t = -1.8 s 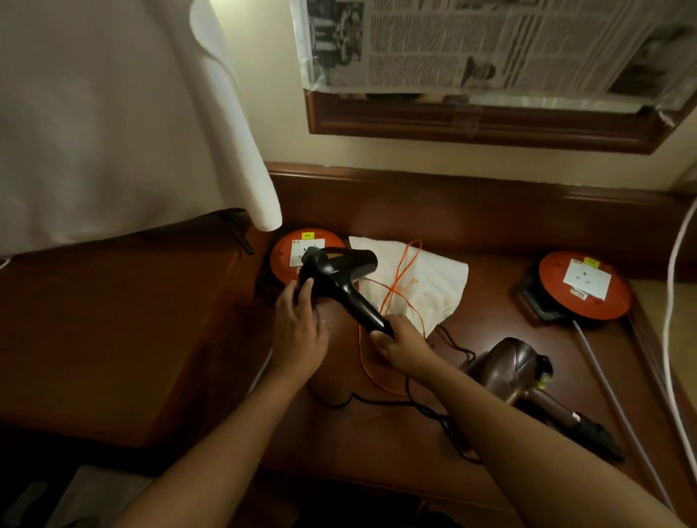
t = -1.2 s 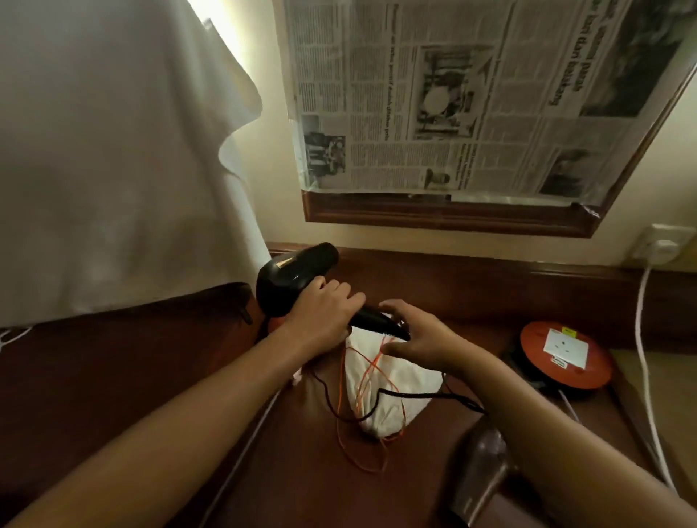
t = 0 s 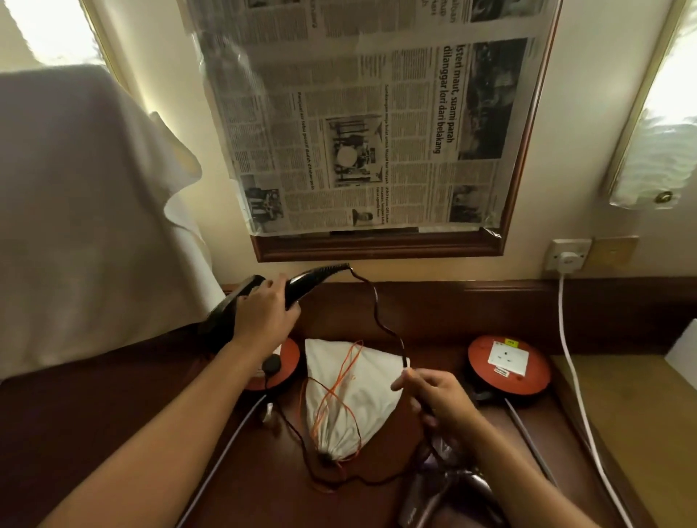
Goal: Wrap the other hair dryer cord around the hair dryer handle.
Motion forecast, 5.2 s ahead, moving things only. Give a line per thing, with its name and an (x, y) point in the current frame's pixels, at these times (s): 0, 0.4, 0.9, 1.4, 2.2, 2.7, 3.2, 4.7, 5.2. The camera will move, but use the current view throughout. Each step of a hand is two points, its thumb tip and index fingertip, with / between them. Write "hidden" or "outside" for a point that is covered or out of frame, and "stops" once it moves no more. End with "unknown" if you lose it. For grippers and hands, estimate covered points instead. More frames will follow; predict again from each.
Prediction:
black hair dryer: (258, 304) (263, 290) (260, 279) (270, 291) (283, 327) (283, 320) (277, 290) (261, 295) (258, 278)
black hair dryer power cord: (412, 390) (422, 414) (406, 429) (401, 410) (398, 421) (402, 415) (371, 382) (393, 334) (390, 353)
left hand: (298, 301)/(290, 282) (306, 284)/(298, 263) (308, 272)/(303, 247) (317, 289)/(316, 264) (325, 333)/(328, 305) (335, 328)/(332, 301) (331, 290)/(325, 263) (320, 289)/(317, 269) (318, 262)/(305, 251)
right hand: (403, 368)/(395, 388) (413, 419)/(404, 451) (406, 445)/(406, 468) (397, 412)/(396, 428) (408, 314)/(392, 315) (394, 311)/(374, 341) (390, 292)/(354, 305) (361, 252)/(362, 251) (375, 264)/(358, 253)

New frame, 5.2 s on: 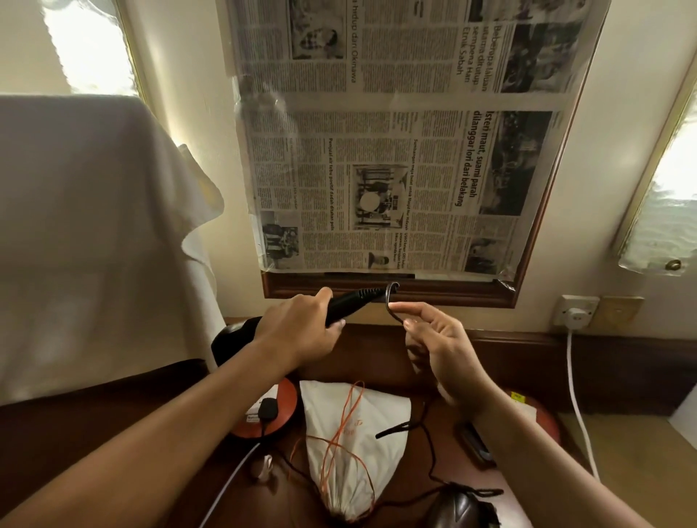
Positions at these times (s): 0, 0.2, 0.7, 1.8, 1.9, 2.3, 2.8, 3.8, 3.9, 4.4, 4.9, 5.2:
black hair dryer: (281, 326) (283, 319) (289, 317) (279, 314) (279, 310) (287, 308) (291, 287) (282, 295) stops
black hair dryer power cord: (423, 419) (419, 416) (443, 436) (448, 434) (450, 436) (465, 440) (429, 416) (465, 360) (464, 359) (452, 397) (423, 437) (410, 435)
left hand: (346, 312)/(332, 298) (349, 310)/(335, 294) (352, 315)/(343, 299) (345, 309)/(334, 290) (345, 305)/(335, 284) (355, 304)/(348, 280) (358, 289)/(349, 273) (353, 303)/(354, 277) (353, 301)/(354, 274) (341, 294)/(339, 270) (354, 290)/(347, 264) (354, 293)/(346, 269)
right hand: (408, 320)/(391, 307) (405, 333)/(393, 321) (395, 317)/(400, 341) (407, 320)/(396, 326) (409, 333)/(393, 334) (393, 340)/(392, 359) (399, 312)/(395, 334) (417, 257)/(413, 266) (417, 257)/(411, 262) (415, 298)/(397, 283) (391, 333)/(361, 326) (386, 333)/(379, 360)

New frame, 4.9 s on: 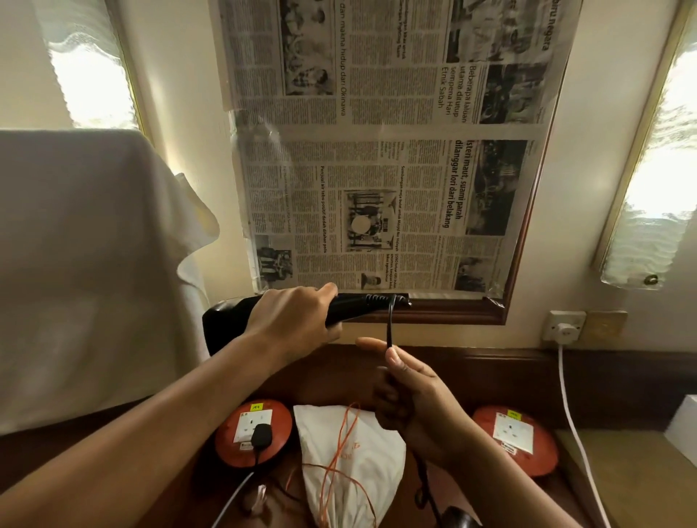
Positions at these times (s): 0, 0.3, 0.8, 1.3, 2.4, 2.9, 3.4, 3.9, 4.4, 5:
black hair dryer: (279, 317) (278, 316) (276, 320) (282, 330) (292, 333) (294, 339) (297, 338) (297, 334) (288, 324) (285, 327)
black hair dryer power cord: (418, 455) (405, 454) (446, 444) (460, 412) (442, 449) (448, 469) (445, 469) (441, 467) (395, 446) (441, 424)
left hand: (347, 310)/(340, 285) (347, 313)/(339, 290) (349, 319)/(342, 292) (359, 332)/(353, 300) (359, 328)/(351, 307) (362, 335)/(354, 311) (365, 334)/(357, 307) (365, 327)/(354, 306) (357, 315)/(349, 295) (359, 326)/(355, 299)
right hand: (384, 352)/(354, 345) (379, 352)/(373, 379) (382, 339)/(371, 367) (400, 310)/(393, 320) (412, 325)/(403, 325) (397, 342)/(403, 367) (398, 351)/(396, 368) (398, 362)/(387, 384) (394, 359)/(383, 373) (407, 315)/(401, 323)

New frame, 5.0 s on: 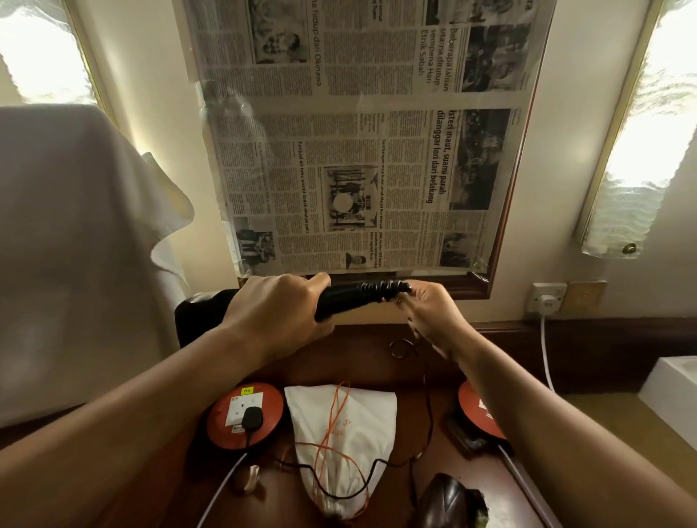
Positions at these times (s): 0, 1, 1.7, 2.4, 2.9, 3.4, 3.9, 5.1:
black hair dryer: (265, 309) (269, 324) (260, 306) (265, 312) (263, 315) (273, 326) (272, 318) (280, 305)
black hair dryer power cord: (426, 397) (408, 421) (385, 438) (422, 436) (424, 403) (432, 397) (432, 426) (403, 424)
left hand: (340, 305)/(336, 277) (340, 318)/(332, 295) (331, 297)/(320, 275) (341, 301)/(335, 277) (341, 315)/(336, 290) (343, 317)/(350, 290) (343, 311)/(333, 290) (349, 297)/(340, 279)
right hand: (391, 293)/(384, 301) (382, 304)/(375, 306) (370, 344)/(370, 373) (381, 341)/(371, 361) (399, 284)/(392, 296) (386, 272)/(384, 273) (391, 307)/(369, 308) (392, 340)/(385, 366)

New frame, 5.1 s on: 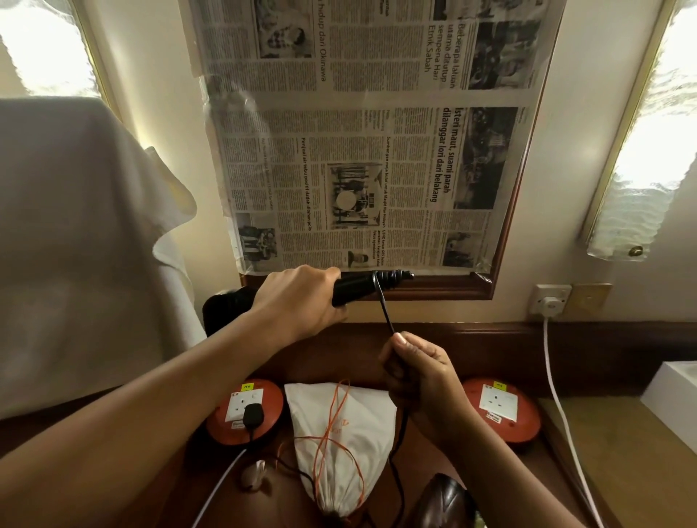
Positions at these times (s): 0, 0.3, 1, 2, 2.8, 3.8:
black hair dryer: (281, 303) (284, 309) (276, 327) (290, 335) (304, 354) (323, 380)
black hair dryer power cord: (403, 425) (393, 429) (415, 431) (407, 438) (414, 451) (416, 456)
left hand: (350, 296)/(341, 278) (356, 306)/(350, 287) (355, 329)/(352, 302) (361, 325)/(348, 306) (377, 347)/(360, 328) (294, 354)/(309, 366)
right hand: (393, 340)/(385, 366) (389, 338)/(385, 358) (391, 303)/(390, 309) (407, 318)/(379, 338) (393, 335)/(391, 328) (412, 356)/(403, 342)

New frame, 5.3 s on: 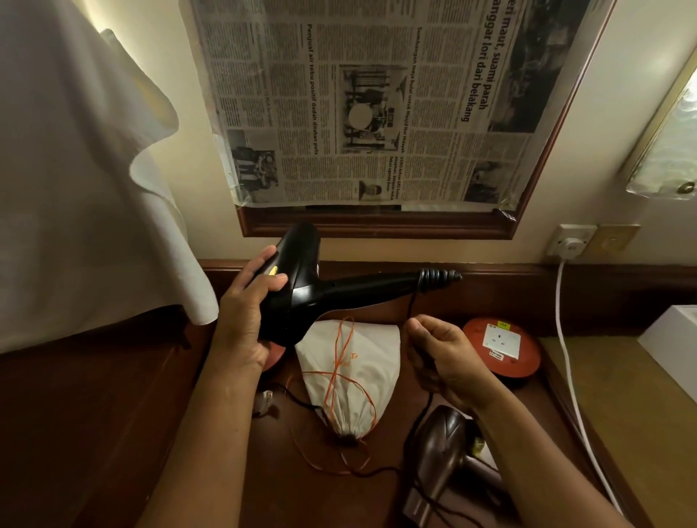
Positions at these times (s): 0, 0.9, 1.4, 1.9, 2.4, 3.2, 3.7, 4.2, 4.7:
black hair dryer: (316, 292) (310, 296) (305, 305) (311, 305) (315, 298) (309, 300) (306, 292) (305, 294) (303, 297)
black hair dryer power cord: (426, 407) (428, 394) (435, 373) (432, 334) (442, 354) (407, 392) (426, 405) (425, 401) (424, 398)
left hand: (285, 277)/(280, 248) (275, 283)/(275, 254) (270, 291)/(275, 257) (281, 290)/(284, 252) (288, 280)/(281, 247) (277, 285)/(265, 258) (271, 276)/(262, 250) (265, 277)/(261, 253) (264, 280)/(260, 257)
right hand: (409, 319)/(408, 346) (408, 308)/(400, 330) (422, 288)/(418, 295) (427, 251)/(424, 252) (420, 247)/(416, 248) (406, 329)/(402, 298) (411, 330)/(397, 365) (407, 352)/(397, 365) (406, 341)/(395, 350)

